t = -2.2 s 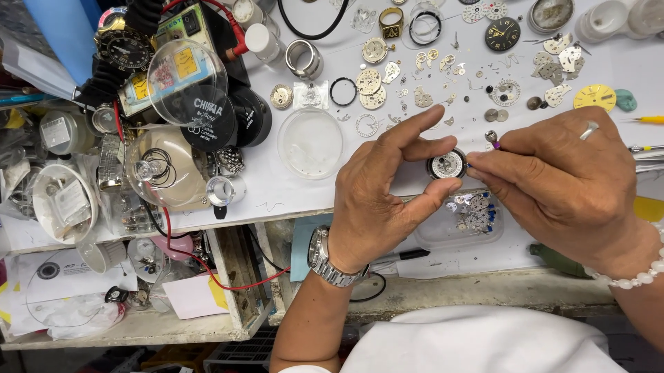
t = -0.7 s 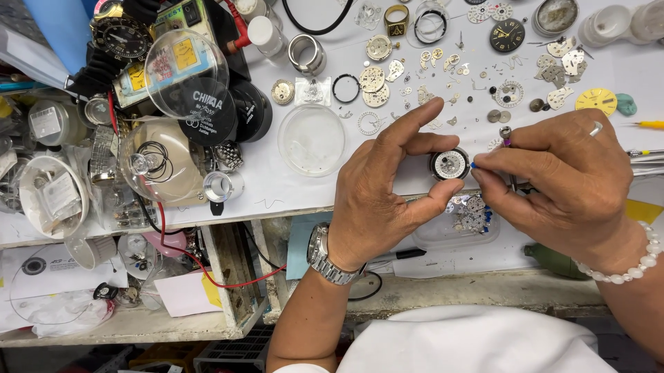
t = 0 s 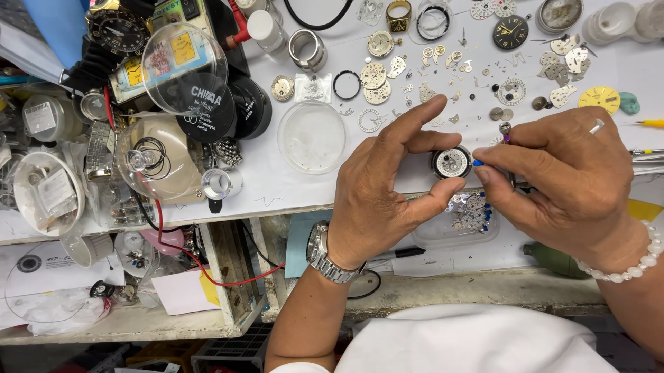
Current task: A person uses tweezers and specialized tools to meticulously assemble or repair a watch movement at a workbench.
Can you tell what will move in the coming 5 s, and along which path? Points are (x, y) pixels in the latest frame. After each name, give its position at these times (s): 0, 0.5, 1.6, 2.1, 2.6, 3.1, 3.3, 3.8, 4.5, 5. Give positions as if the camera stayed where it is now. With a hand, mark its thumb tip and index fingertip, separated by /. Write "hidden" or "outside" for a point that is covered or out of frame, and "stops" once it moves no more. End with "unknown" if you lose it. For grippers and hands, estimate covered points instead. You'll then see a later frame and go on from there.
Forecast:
watch movement in round black holder: (451, 163) (452, 163) (463, 171) (454, 181) (453, 180) (454, 178) (454, 177) (454, 177) (448, 166) (444, 165)
precision screwdriver with purple band: (507, 137) (510, 136) (512, 140) (517, 146) (519, 147) (511, 146) (515, 145) (514, 145) (550, 143) (509, 155)
left hand: (462, 176)/(433, 109) (463, 178)/(433, 107) (470, 186)/(445, 120) (466, 187)/(445, 134) (464, 185)/(445, 135) (464, 185)/(445, 132) (463, 185)/(445, 132) (463, 185)/(445, 132) (461, 177)/(431, 116) (460, 178)/(429, 117)
right hand: (483, 161)/(485, 151) (484, 163)/(487, 149) (489, 170)/(491, 154) (486, 179)/(489, 160) (484, 176)/(490, 160) (489, 173)/(484, 159) (488, 173)/(487, 158) (485, 168)/(486, 160) (530, 146)/(635, 104) (492, 151)/(538, 125)

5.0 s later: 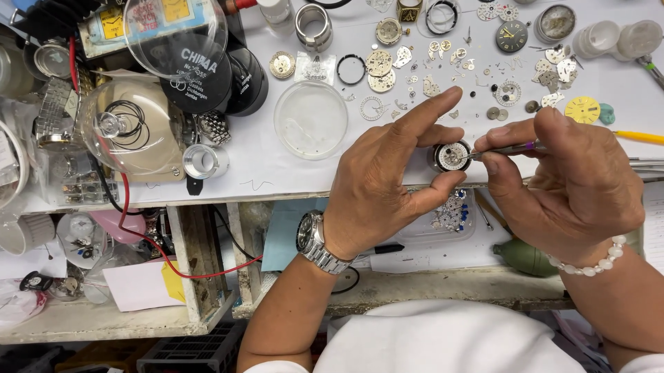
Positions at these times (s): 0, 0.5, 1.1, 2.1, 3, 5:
watch movement in round black holder: (452, 155) (454, 156) (458, 155) (466, 152) (465, 152) (482, 258)
precision screwdriver with purple band: (514, 149) (560, 135) (514, 133) (508, 136) (509, 135) hidden
left hand: (461, 171)/(448, 103) (462, 171)/(453, 111) (467, 170)/(448, 99) (457, 157)/(454, 106) (466, 167)/(452, 95) (501, 268)/(486, 236)
right hand: (493, 147)/(550, 119) (538, 131)/(531, 127) (481, 148)/(486, 147) (481, 153)/(486, 149) (480, 155)/(488, 148) (573, 231)/(567, 212)

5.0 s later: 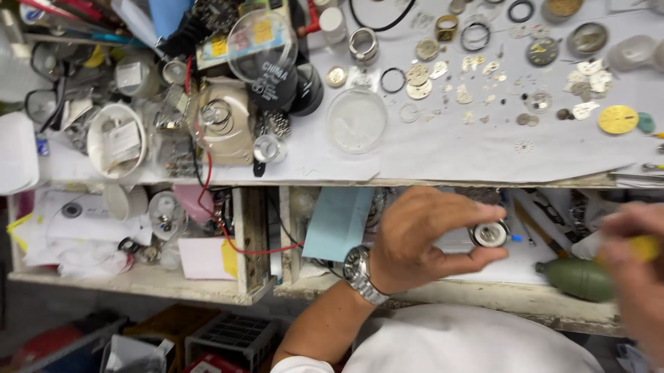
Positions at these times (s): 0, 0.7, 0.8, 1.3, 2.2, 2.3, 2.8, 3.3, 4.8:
watch movement in round black holder: (490, 234) (482, 248) stops
left hand: (511, 248)/(490, 210) (495, 257)/(476, 225) (493, 258)/(474, 223) (493, 261)/(475, 226) (490, 255)/(472, 226) stops
right hand: (612, 242)/(606, 224) (496, 251)/(502, 219) (496, 249)/(499, 220) (498, 244)/(494, 222) (502, 243)/(493, 221) (503, 250)/(498, 218) (496, 252)/(498, 222) (498, 249)/(495, 223) (497, 251)/(500, 220)

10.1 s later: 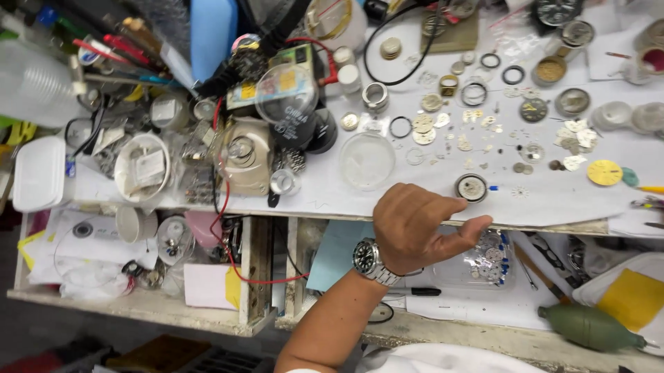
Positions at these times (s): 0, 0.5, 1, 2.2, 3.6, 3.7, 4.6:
precision screwdriver with purple band: hidden hidden hidden (634, 188) (517, 185) (516, 184) (507, 181)
metal tweezers: hidden hidden outside (627, 208) stops
left hand: (489, 218)/(461, 205) (486, 223)/(460, 209) (494, 212)/(452, 158) (489, 205)/(463, 143) (486, 202)/(471, 175) (485, 203)/(470, 175) (484, 202)/(474, 179)

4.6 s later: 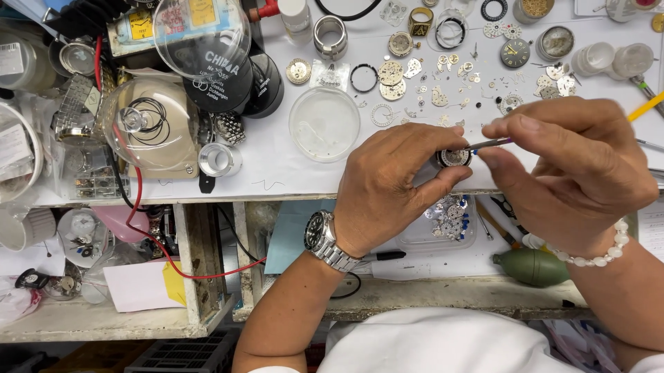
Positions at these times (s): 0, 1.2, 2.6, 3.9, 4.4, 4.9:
right hand: (484, 144)/(522, 128) (490, 136)/(522, 111) (479, 137)/(508, 122) (483, 141)/(518, 116) (493, 150)/(519, 131) (485, 149)/(514, 138)

